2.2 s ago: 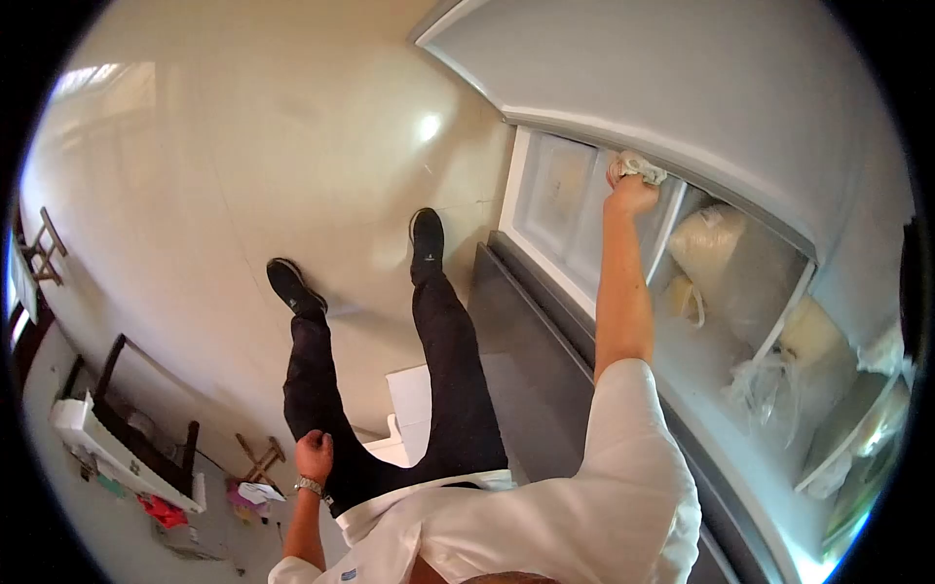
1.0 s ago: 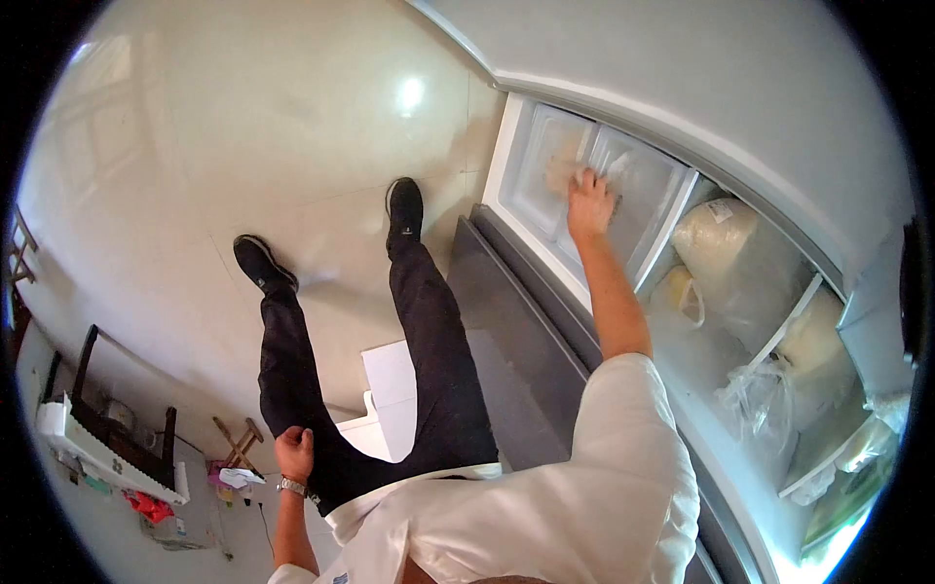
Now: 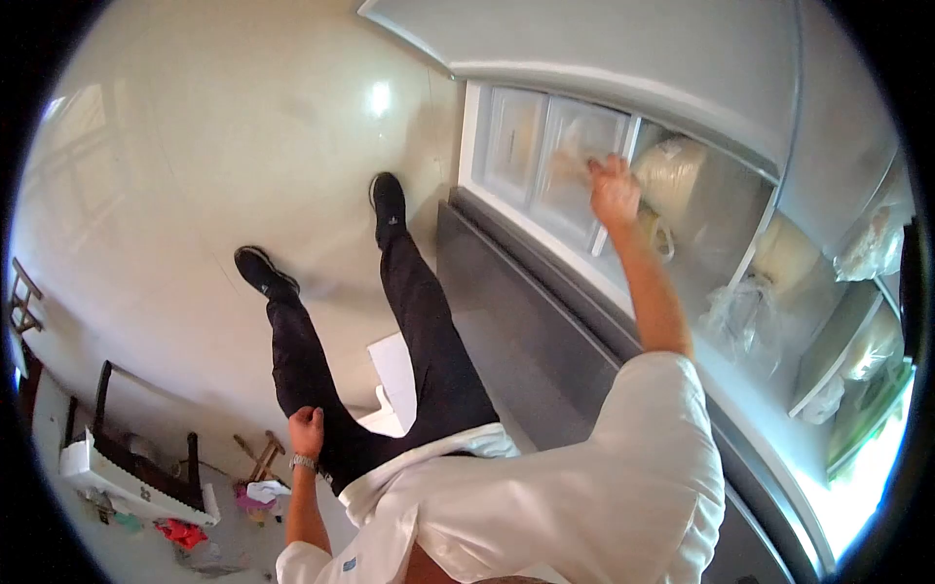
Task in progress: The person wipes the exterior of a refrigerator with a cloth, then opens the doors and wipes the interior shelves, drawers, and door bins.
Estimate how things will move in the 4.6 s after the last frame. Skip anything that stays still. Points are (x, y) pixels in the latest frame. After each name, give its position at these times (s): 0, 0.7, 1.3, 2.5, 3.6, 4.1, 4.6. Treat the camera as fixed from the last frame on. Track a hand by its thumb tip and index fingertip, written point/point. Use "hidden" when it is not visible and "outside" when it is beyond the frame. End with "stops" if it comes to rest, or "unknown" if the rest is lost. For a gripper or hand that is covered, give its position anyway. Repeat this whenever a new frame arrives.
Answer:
beige cleaning cloth: (574, 165) (515, 234) (452, 191) (479, 102) (447, 233) (411, 569) (674, 540)
left hand: (318, 406)/(318, 416) (316, 408)/(317, 419) (314, 410)/(316, 421) (312, 408)/(312, 424) (300, 400)/(288, 387) (337, 549)/(323, 491) (749, 538)/(714, 500)
right hand: (597, 179)/(592, 170) (539, 233)/(536, 229) (466, 185)/(467, 183) (480, 113)/(485, 109) (484, 252)/(465, 214) outside (728, 532)/(709, 529)

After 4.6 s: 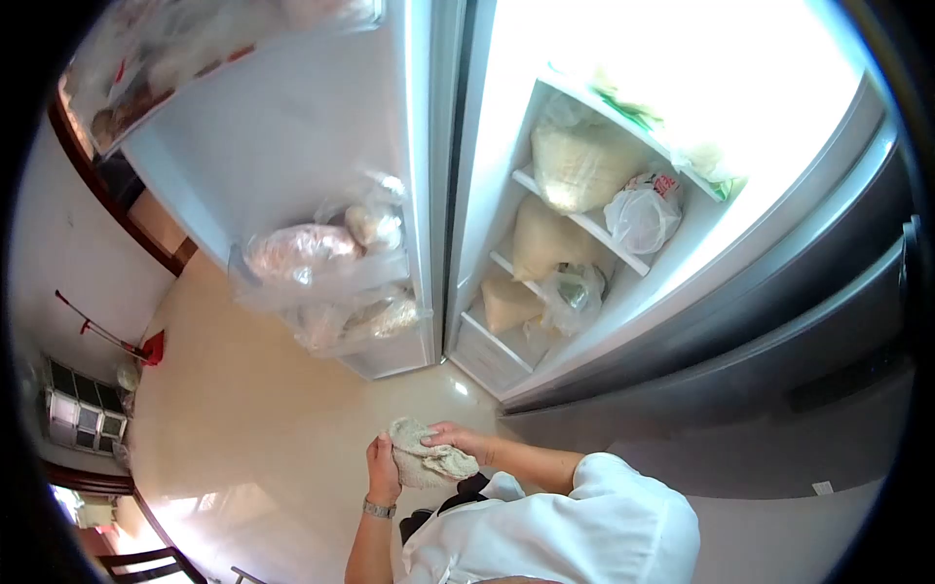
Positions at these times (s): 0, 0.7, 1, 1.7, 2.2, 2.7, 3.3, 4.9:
beige cleaning cloth: (427, 454) (437, 365) (424, 358) (525, 202) (521, 29) outside outside outside
left hand: (379, 430)/(398, 431) (336, 510)/(334, 504) unknown
right hand: (421, 436)/(411, 440) (461, 353)/(448, 344) (448, 356)/(439, 342) (523, 218)/(529, 196) (499, 55)/(511, 40) (492, 30)/outside outside outside

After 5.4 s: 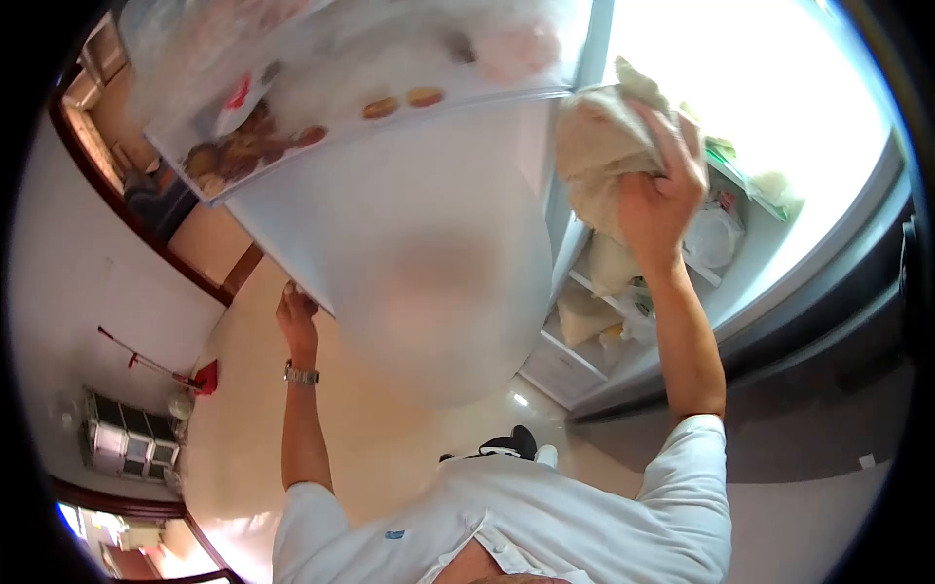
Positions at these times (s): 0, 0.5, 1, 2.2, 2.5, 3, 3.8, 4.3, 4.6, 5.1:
beige cleaning cloth: (606, 150) (382, 185) (707, 37) (643, 253) (632, 274) (490, 328) (528, 340) (466, 409) (509, 349) (469, 329)
refrigerator door with clear bins: (394, 190) (369, 196) (404, 192) (389, 215) (366, 227) (337, 218) (353, 221) (379, 227) (382, 232) (386, 242)
left hand: (286, 284)/(307, 286) (294, 265)/(313, 255) (304, 254)/(330, 270) (289, 277)/(315, 267) (285, 293)/(301, 278) (288, 324)/(290, 302) (290, 340)/(281, 321) (285, 339)/(287, 328) (278, 343)/(285, 320) (278, 355)/(288, 324)
right hand: (636, 160)/(623, 110) (419, 188)/(386, 149) (731, 11)/outside unknown

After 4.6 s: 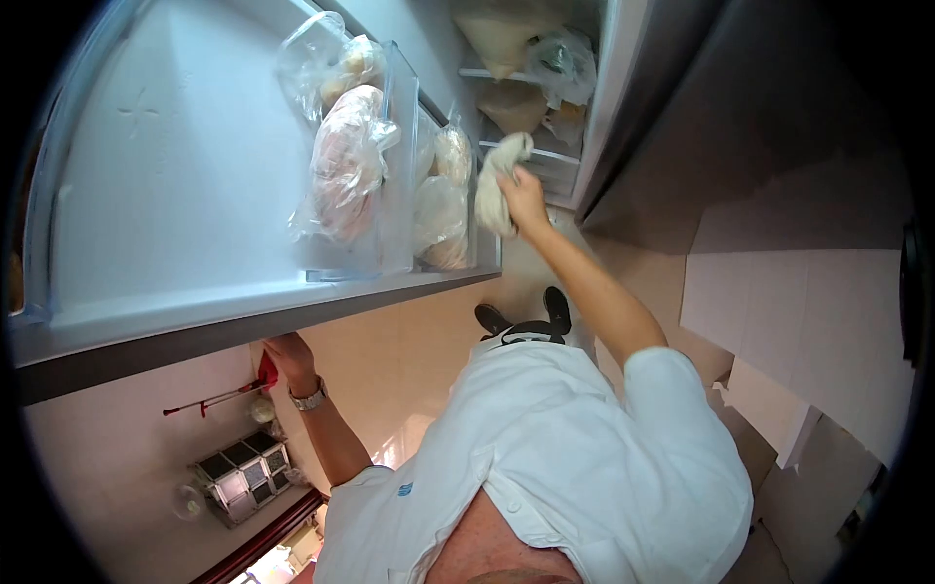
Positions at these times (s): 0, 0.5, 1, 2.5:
beige cleaning cloth: (500, 181) (442, 182) (493, 227) (573, 283)
left hand: (260, 323)/(256, 294) (266, 335)/(260, 297) (272, 339)/(261, 299) (382, 324)/(372, 321)
right hand: (499, 176)/(495, 169) (440, 216)/(433, 191) (492, 241)/(495, 227) (585, 270)/(579, 251)

